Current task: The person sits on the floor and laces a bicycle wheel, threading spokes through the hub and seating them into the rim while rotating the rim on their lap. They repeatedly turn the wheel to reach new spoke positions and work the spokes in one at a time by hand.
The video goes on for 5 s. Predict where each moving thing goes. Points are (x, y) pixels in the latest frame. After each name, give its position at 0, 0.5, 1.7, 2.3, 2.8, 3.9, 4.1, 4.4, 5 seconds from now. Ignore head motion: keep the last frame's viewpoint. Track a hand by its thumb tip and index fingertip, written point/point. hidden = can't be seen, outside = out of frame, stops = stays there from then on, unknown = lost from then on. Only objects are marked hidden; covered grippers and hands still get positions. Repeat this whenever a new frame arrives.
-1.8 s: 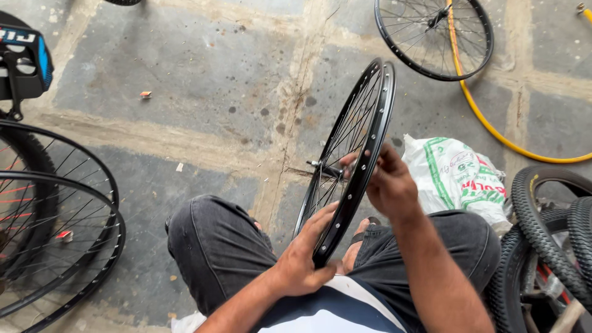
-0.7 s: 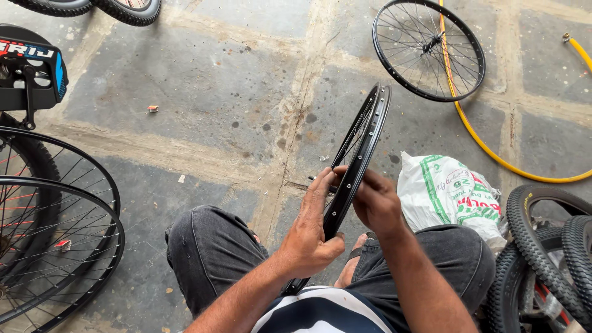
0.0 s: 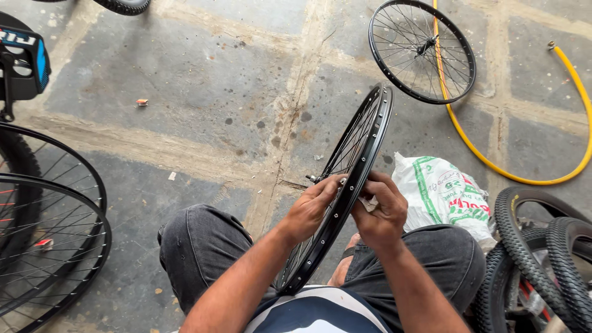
black spoked bicycle wheel: (337, 185) (339, 186) (338, 185) (338, 186) (342, 188) (324, 180) (322, 182) (327, 183) (330, 181)
left hand: (333, 183)/(352, 179) (335, 193)/(352, 185) (337, 185)/(357, 178) (328, 181)/(357, 197) (318, 184)/(357, 190) (324, 227)/(304, 161) (324, 228)/(298, 164) (334, 233)/(299, 169) (342, 236)/(305, 170)
right hand: (348, 192)/(356, 182) (337, 192)/(350, 182) (346, 206)/(346, 180) (341, 199)/(354, 187) (337, 199)/(357, 191) (330, 188)/(320, 178) (341, 188)/(331, 183) (314, 191)/(313, 179) (326, 198)/(330, 176)

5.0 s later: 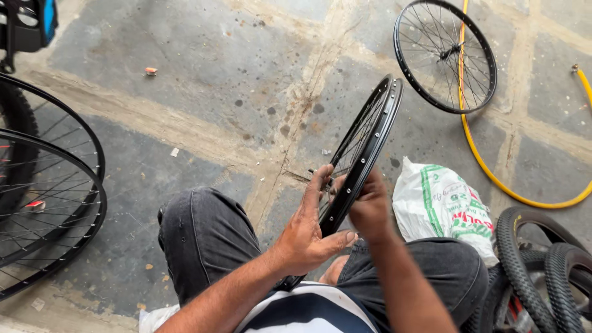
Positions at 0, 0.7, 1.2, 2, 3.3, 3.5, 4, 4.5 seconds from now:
left hand: (353, 238)/(322, 165) (353, 239)/(323, 168) (354, 239)/(324, 168) (331, 262)/(326, 206) (361, 243)/(331, 170) (359, 242)/(329, 169) (356, 241)/(323, 169) (356, 238)/(324, 169)
right hand: (338, 196)/(344, 174) (366, 212)/(358, 179) (370, 198)/(343, 181) (361, 186)/(348, 178) (340, 194)/(359, 197) (352, 210)/(357, 185) (345, 204)/(338, 183) (350, 207)/(364, 197)

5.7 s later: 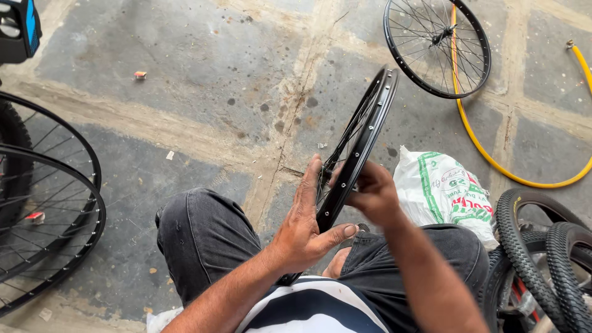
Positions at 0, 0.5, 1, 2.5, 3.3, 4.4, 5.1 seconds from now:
small metal spoke wrench: hidden (360, 192) (351, 197) (354, 201) (358, 178) (349, 195) (355, 188)
left hand: (352, 233)/(312, 163) (351, 235)/(315, 165) (336, 218)/(335, 158) (354, 235)/(316, 163) (322, 251)/(327, 200) (329, 209)/(327, 162) (311, 258)/(310, 218)
right hand: (340, 195)/(339, 171) (347, 201)/(350, 185) (352, 196)/(354, 183) (328, 197)/(344, 190) (344, 197)/(355, 184) (329, 186)/(344, 187) (336, 191)/(343, 179)

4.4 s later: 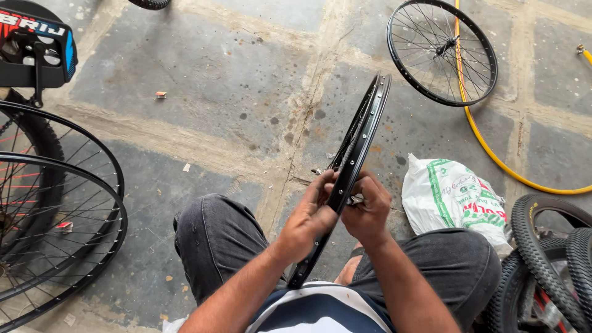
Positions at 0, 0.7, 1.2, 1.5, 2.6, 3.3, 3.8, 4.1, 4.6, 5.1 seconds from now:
left hand: (335, 211)/(333, 167) (319, 261)/(317, 221) (320, 267)/(319, 229) (322, 268)/(321, 229) (319, 267)/(320, 232) (323, 268)/(323, 234) (327, 254)/(330, 208) (342, 219)/(340, 161) (349, 223)/(333, 168) (350, 171)/(371, 177)
right hand: (335, 190)/(349, 191) (342, 196)/(349, 184) (351, 191)/(336, 180) (355, 204)/(345, 180) (342, 208)/(344, 186) (363, 192)/(345, 185) (370, 175)/(358, 169) (360, 191)/(359, 180) (340, 189)/(348, 170) (353, 200)/(354, 166)

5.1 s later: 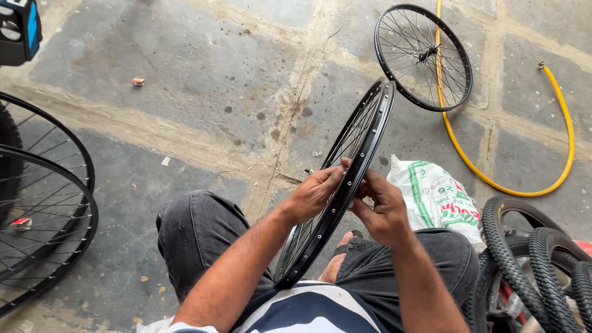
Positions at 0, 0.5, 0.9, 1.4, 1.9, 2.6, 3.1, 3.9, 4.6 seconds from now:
left hand: (342, 170)/(361, 177) (342, 190)/(358, 181) (344, 180)/(361, 178) (334, 186)/(353, 180) (338, 182)/(356, 183) (321, 208)/(328, 177) (319, 230)/(325, 173) (317, 234)/(303, 170) (316, 234)/(301, 170)
right hand: (346, 199)/(348, 165) (336, 187)/(353, 188) (346, 202)/(345, 171) (343, 196)/(356, 183) (338, 191)/(348, 179) (349, 186)/(357, 175) (342, 189)/(341, 174) (321, 189)/(325, 175) (338, 193)/(340, 180)

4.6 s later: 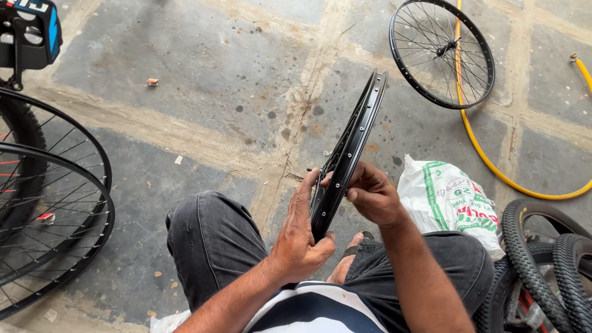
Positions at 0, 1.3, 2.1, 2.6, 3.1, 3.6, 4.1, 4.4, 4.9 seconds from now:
left hand: (322, 237)/(308, 172) (328, 241)/(325, 188) (330, 236)/(316, 170) (334, 236)/(317, 171) (334, 236)/(314, 171) (337, 235)/(316, 172) (349, 240)/(318, 174) (338, 238)/(318, 174) (337, 238)/(317, 173)
right hand: (345, 196)/(348, 182) (364, 167)/(370, 155) (351, 187)/(340, 168) (351, 190)/(357, 179) (335, 180)/(350, 173) (330, 186)/(346, 172) (335, 182)/(354, 175) (359, 199)/(362, 182) (336, 191)/(343, 172)

